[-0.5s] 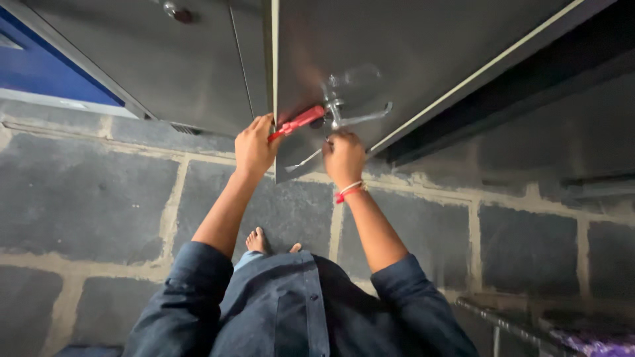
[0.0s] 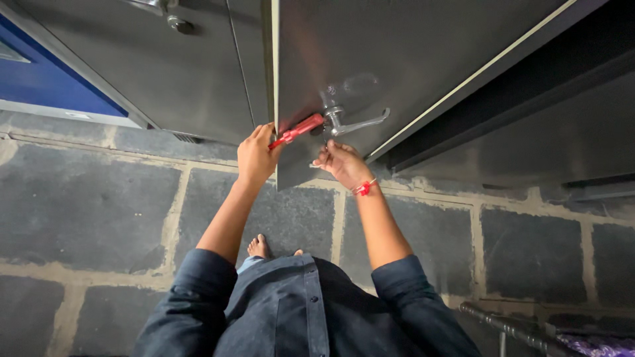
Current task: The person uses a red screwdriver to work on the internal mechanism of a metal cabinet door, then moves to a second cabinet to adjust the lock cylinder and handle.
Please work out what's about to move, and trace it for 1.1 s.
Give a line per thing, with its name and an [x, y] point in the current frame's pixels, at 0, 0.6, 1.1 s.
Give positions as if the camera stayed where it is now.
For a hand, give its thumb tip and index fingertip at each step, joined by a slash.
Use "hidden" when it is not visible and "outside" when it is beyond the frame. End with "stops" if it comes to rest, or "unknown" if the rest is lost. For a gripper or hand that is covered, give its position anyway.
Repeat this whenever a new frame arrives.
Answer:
red screwdriver: [299, 129] [297, 129] [326, 146]
bunch of metal keys: [319, 163] [325, 174] [330, 183]
left hand: [285, 141]/[275, 124] [284, 142]/[274, 127] [307, 155]/[298, 145]
right hand: [329, 144]/[325, 149] [323, 147]/[327, 155] [347, 143]/[345, 149]

